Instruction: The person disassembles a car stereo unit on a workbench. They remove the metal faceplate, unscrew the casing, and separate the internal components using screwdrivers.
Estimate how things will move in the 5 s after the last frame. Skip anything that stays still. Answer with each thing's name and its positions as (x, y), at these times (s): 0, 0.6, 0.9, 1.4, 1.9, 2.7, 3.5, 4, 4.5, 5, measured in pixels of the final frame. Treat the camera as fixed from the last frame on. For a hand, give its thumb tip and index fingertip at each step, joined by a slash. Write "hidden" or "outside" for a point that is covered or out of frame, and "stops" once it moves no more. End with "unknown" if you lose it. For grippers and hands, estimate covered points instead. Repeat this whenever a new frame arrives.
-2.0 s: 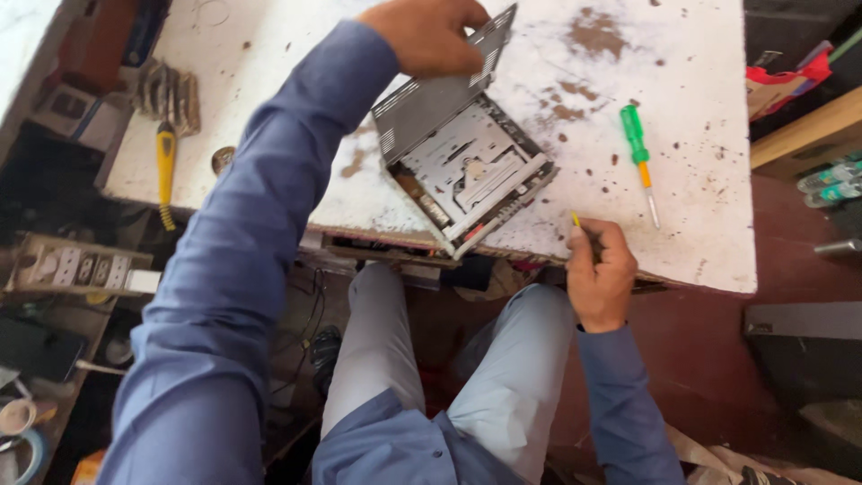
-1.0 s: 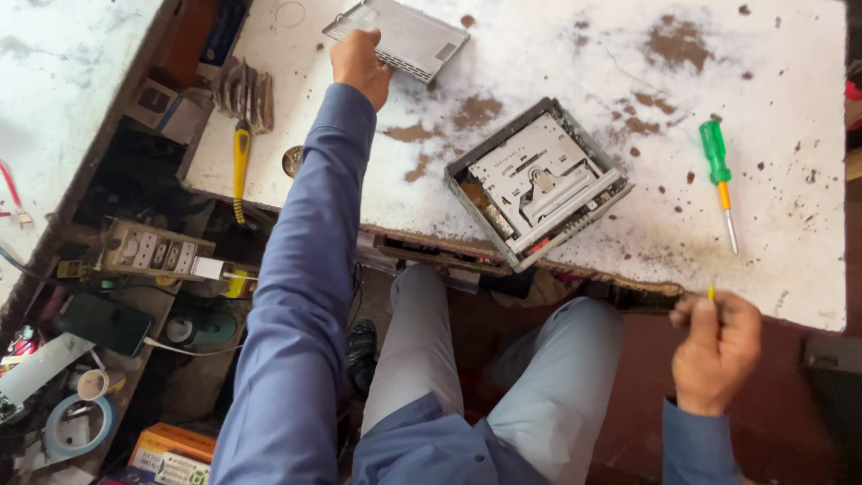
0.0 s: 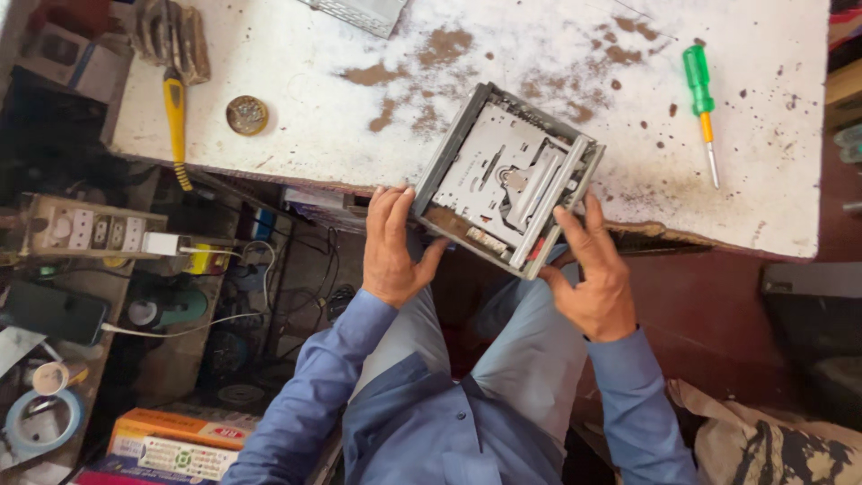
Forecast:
car stereo chassis: (508, 181) (507, 187) (519, 182) (543, 88) (543, 86) (552, 70) (496, 108) (518, 147) (517, 153) (516, 159)
small yellow screwdriver: hidden hidden hidden (627, 120) (629, 138) (624, 136) (596, 195) hidden hidden hidden
left hand: (442, 239)/(407, 189) (436, 227)/(427, 181) (460, 204)/(437, 135) (478, 50)/(467, 2) (484, 40)/(478, 1) (485, 23)/outside (395, 93)/(411, 55) (429, 125)/(471, 118) (428, 125)/(473, 122) (433, 144)/(469, 144)
right hand: (541, 270)/(562, 209) (528, 261)/(566, 223) (578, 220)/(615, 171) (598, 124)/(612, 80) (598, 136)/(621, 91) (610, 150)/(606, 106) (545, 191)/(597, 136) (563, 201)/(580, 155) (558, 207)/(593, 156) (556, 216)/(590, 180)

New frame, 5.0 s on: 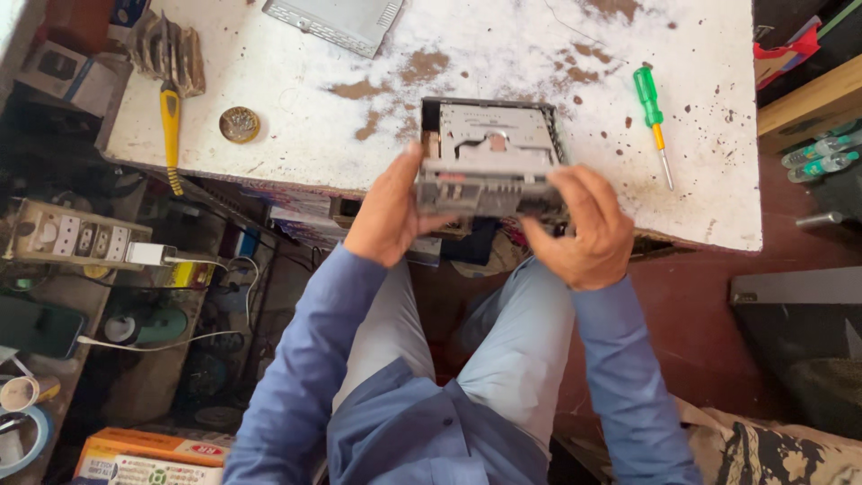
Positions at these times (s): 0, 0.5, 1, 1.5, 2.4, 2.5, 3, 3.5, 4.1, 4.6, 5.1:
car stereo chassis: (490, 159) (496, 177) (488, 177) stops
small yellow screwdriver: hidden hidden (613, 294) (627, 140) (610, 154) stops
left hand: (414, 145)/(448, 148) (442, 225)/(421, 182) (401, 256)/(416, 262) (480, 299)/(481, 281) (590, 261)/(644, 295) (570, 256)/(616, 307) (693, 407)/(693, 378) (498, 330)/(465, 341) (380, 234)/(378, 229) (360, 121)/(362, 110) (355, 131)/(358, 122)
right hand: (527, 210)/(554, 173) (521, 241)/(550, 219) (588, 265)/(587, 270) (637, 151)/(647, 125) (661, 323)/(618, 271) (608, 343)/(589, 298) (698, 333)/(621, 294) (674, 305)/(629, 307) (445, 347)/(446, 338) (434, 370)/(433, 366) (445, 354)/(449, 348)

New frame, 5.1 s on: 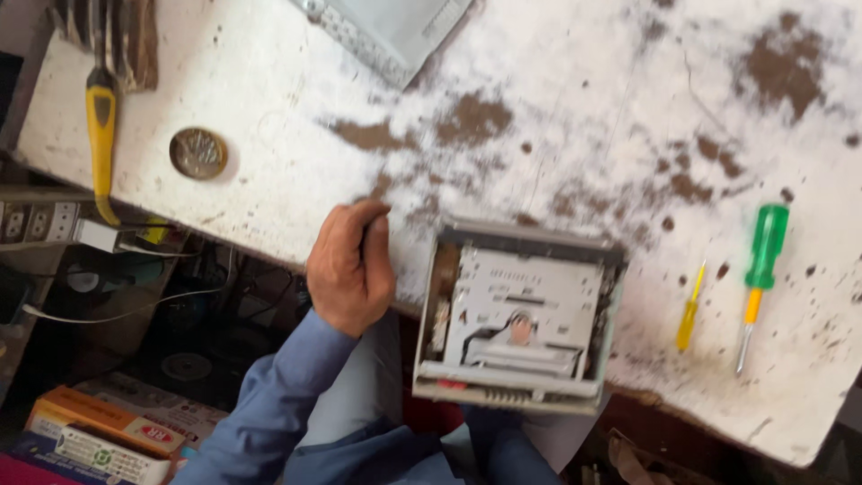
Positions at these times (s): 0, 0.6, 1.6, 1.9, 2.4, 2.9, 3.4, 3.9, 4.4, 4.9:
car stereo chassis: (520, 317) (520, 317) (641, 307) (638, 270) (638, 250) (659, 235) (676, 227) (686, 253) (657, 342) (659, 294)
silver and black stereo faceplate: hidden hidden hidden hidden hidden (553, 204) (562, 204) (592, 256) (682, 400) (701, 342)
left hand: (377, 220)/(383, 211) (377, 364)/(381, 356) (557, 356)/(563, 239) (559, 314)/(567, 214) (537, 291)/(546, 205) (546, 287)/(552, 201) (546, 284)/(556, 198) (553, 323)/(567, 269) (599, 397)/(709, 403) (582, 349)/(591, 234)
right hand: (437, 375)/(443, 363) (538, 432)/(552, 436) (638, 398)/(690, 365) (645, 347)/(691, 314) (629, 340)/(671, 290) (698, 341)/(710, 273) (713, 343)/(717, 267) (726, 329)/(795, 280) (707, 422)/(844, 390) (707, 394)/(860, 359)

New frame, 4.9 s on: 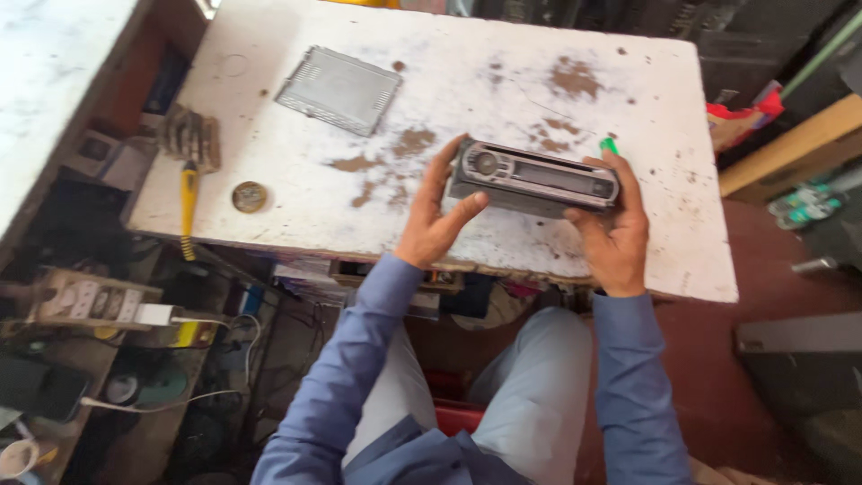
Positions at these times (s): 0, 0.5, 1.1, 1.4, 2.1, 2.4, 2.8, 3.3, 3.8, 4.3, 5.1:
car stereo chassis: (533, 191) (540, 183) (535, 181) (522, 180) (513, 175) (518, 178) (521, 178) (542, 161) (532, 186) (545, 200) (522, 237)
silver and black stereo faceplate: (539, 175) (545, 168) (542, 164) (532, 158) (511, 152) (517, 158) (516, 115) (349, 170) (356, 189) (343, 193) (343, 193)
left hand: (483, 201)/(463, 141) (475, 174)/(464, 135) (470, 172)/(467, 131) (482, 177)/(468, 127) (483, 173)/(473, 121) (486, 184)/(483, 135) (484, 174)/(478, 134) (499, 193)/(477, 137) (506, 203)/(482, 146) (495, 212)/(480, 160) (463, 306)/(445, 254)
right hand: (564, 210)/(609, 154) (569, 205)/(623, 147) (545, 202)/(593, 132) (520, 188)/(540, 134) (492, 180)/(499, 125) (502, 184)/(501, 138) (496, 145)/(508, 81) (360, 209)/(325, 153) (313, 226)/(316, 218) (516, 253)/(511, 253) (589, 254)/(562, 243)

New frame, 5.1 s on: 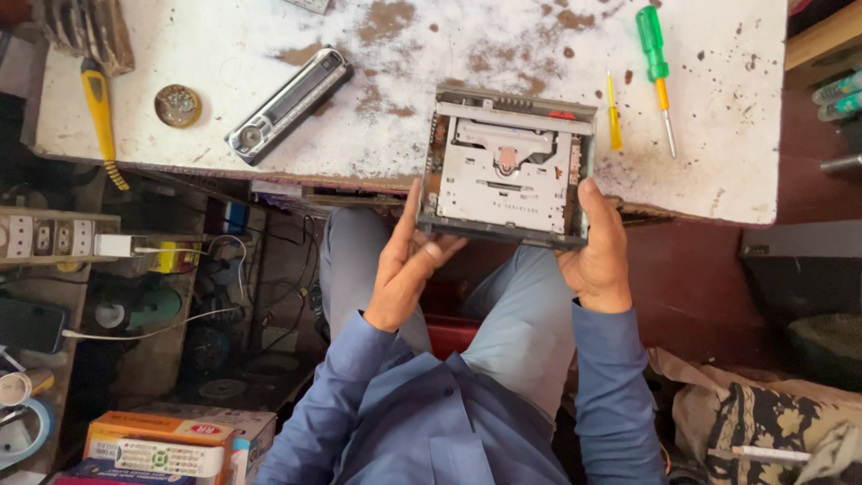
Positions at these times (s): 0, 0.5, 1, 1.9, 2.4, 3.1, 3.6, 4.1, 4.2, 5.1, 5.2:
car stereo chassis: (509, 164) (508, 180) (506, 192) (504, 189) (498, 190) (501, 177) (513, 105) (514, 94) (512, 98) (508, 105) (508, 105)
green-handled screwdriver: (657, 73) (657, 73) (657, 73) (657, 73) (657, 73) (657, 73) (657, 73) (657, 73) (636, 70) outside outside
left hand: (436, 249)/(417, 186) (422, 228)/(419, 186) (426, 237)/(421, 191) (422, 239)/(416, 189) (419, 238)/(409, 188) (408, 219)/(419, 179) (454, 149)/(446, 126) (523, 55)/outside (524, 56)/outside (527, 55)/outside (527, 56)/outside
right hand: (591, 185)/(559, 170) (578, 209)/(556, 182) (570, 226)/(554, 188) (573, 228)/(569, 178) (570, 229)/(568, 177) (572, 212)/(593, 158) (494, 103)/(568, 13) (629, 59)/(663, 43) (624, 77)/(661, 61) outside outside

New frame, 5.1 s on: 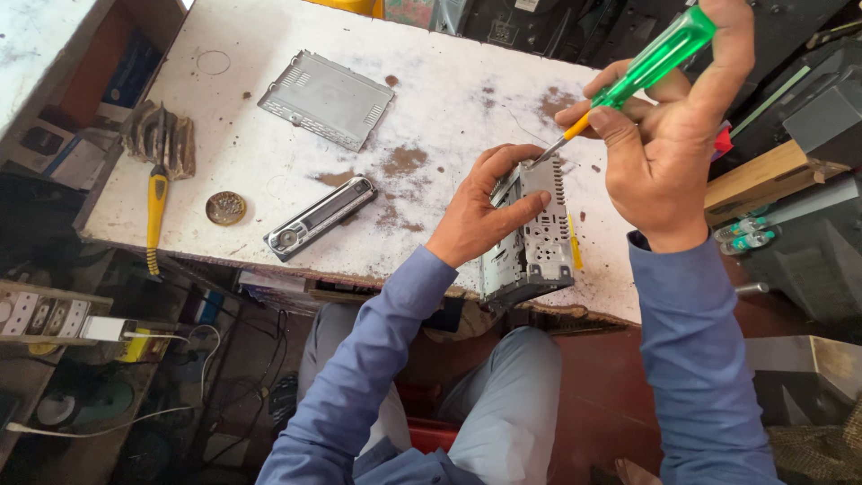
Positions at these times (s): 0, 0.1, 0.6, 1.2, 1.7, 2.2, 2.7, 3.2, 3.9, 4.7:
car stereo chassis: (528, 232) (528, 232) (526, 229) (526, 230) (528, 227) (529, 225) (529, 223) (527, 228) (530, 214) (530, 218)
green-handled screwdriver: (617, 94) (607, 94) (596, 96) (593, 98) (583, 98) (575, 88) (589, 87) (585, 93) (575, 93) (587, 91)
right hand: (591, 104)/(710, 27) (584, 103)/(696, 32) (572, 103)/(677, 26) (563, 113)/(667, 29) (569, 111)/(655, 33) (612, 48)/(640, 14) (638, 38)/(665, 31) (669, 30)/(678, 24) outside/(630, 27) (578, 53)/(571, 49)

